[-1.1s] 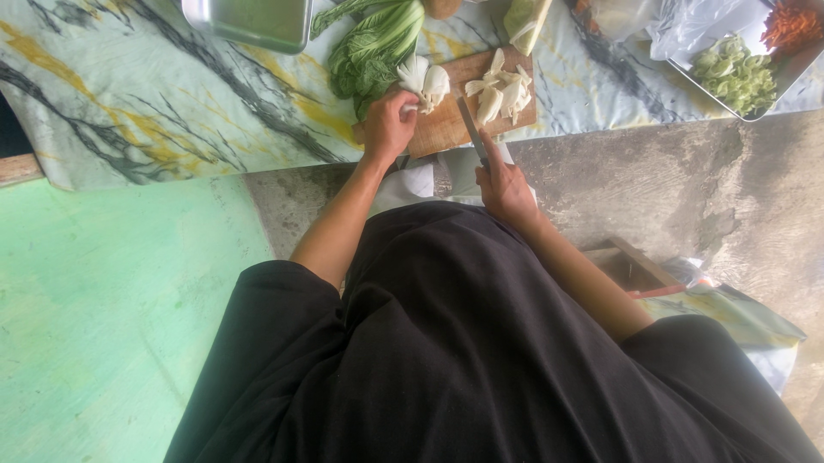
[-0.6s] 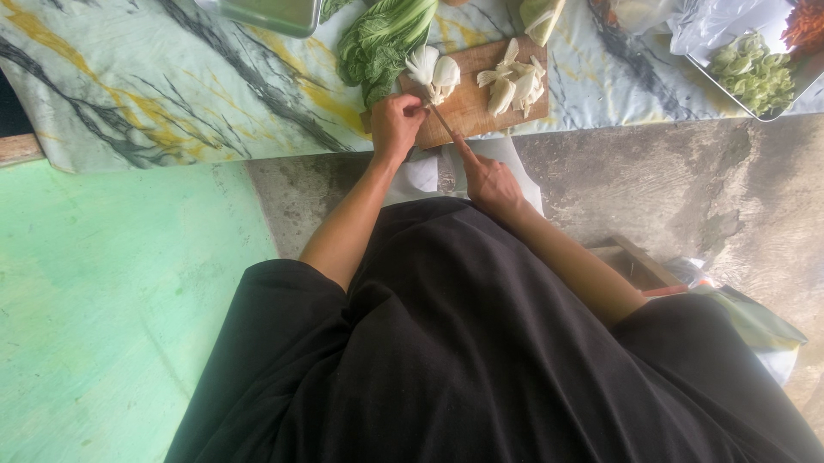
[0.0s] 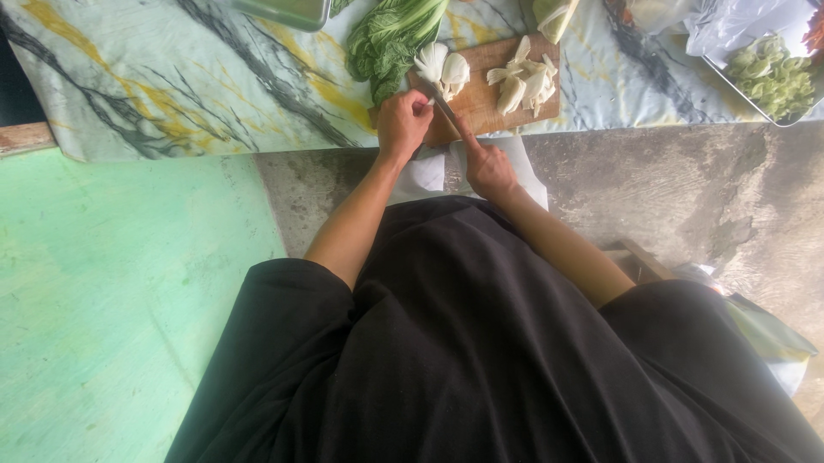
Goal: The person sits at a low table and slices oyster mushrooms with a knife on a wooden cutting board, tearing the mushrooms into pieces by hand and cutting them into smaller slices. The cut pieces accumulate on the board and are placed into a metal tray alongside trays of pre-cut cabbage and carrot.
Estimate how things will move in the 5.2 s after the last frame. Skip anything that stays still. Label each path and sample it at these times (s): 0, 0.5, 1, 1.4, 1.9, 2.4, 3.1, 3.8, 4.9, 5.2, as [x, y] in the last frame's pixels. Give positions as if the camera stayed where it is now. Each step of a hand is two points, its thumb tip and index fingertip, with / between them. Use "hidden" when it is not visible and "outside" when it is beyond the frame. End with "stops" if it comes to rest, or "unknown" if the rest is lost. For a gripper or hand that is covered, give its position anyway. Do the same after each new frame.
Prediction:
kitchen knife: [455, 122] [462, 130] [498, 140] [533, 135] [527, 130] [497, 135] [488, 136] [513, 100] [509, 61] [553, 53]
oyster mushroom cluster: [443, 68] [443, 68] [443, 68] [443, 68] [443, 68] [448, 106] [452, 91] [457, 109] [474, 122] [471, 126]
small oyster mushroom piece: [427, 103] [431, 110] [449, 105] [496, 85] [493, 94] [493, 94] [493, 94] [493, 94] hidden hidden
left hand: [429, 106]/[425, 104] [433, 112]/[424, 110] [452, 113]/[445, 106] [487, 90]/[487, 85] [470, 97]/[470, 85] [448, 100]/[439, 76] [450, 108]/[448, 96] [449, 96]/[455, 80] [489, 120]/[486, 118] [473, 105]/[481, 100]
right hand: [473, 153]/[463, 115] [480, 158]/[469, 121] [513, 178]/[514, 143] [532, 177]/[546, 141] [528, 172]/[543, 132] [508, 175]/[512, 135] [497, 174]/[498, 132] [497, 155]/[500, 123] [499, 116]/[501, 127] [521, 96]/[523, 95]

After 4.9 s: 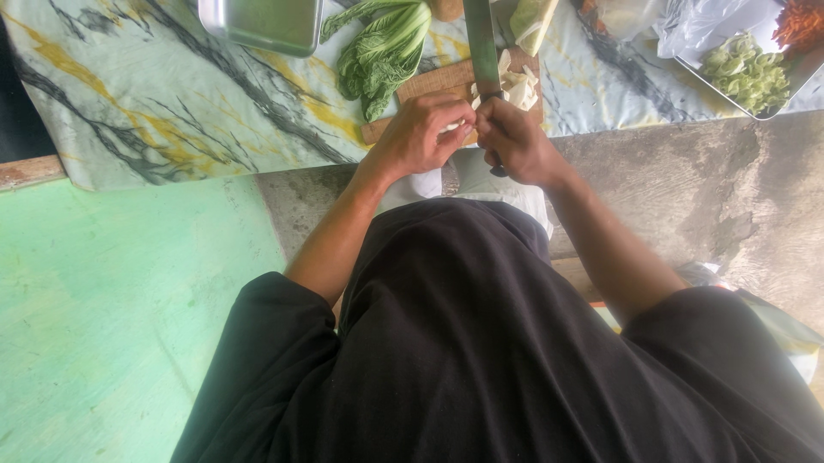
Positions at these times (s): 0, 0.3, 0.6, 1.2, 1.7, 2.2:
kitchen knife: [485, 71] [527, 61] [539, 57] [537, 63] [501, 72] [487, 73]
oyster mushroom cluster: [451, 126] [449, 130] [448, 120] [445, 126] [453, 149] [451, 141]
small oyster mushroom piece: hidden [501, 105] [515, 78] hidden hidden hidden
left hand: [470, 126]/[468, 124] [454, 113]/[463, 108] [444, 111]/[451, 85] [433, 108]/[441, 92] [455, 137]/[467, 127] [469, 139]/[463, 125]
right hand: [480, 122]/[483, 132] [500, 103]/[503, 102] [518, 93]/[516, 84] [518, 103]/[513, 87] [470, 137]/[482, 124] [471, 143]/[476, 135]

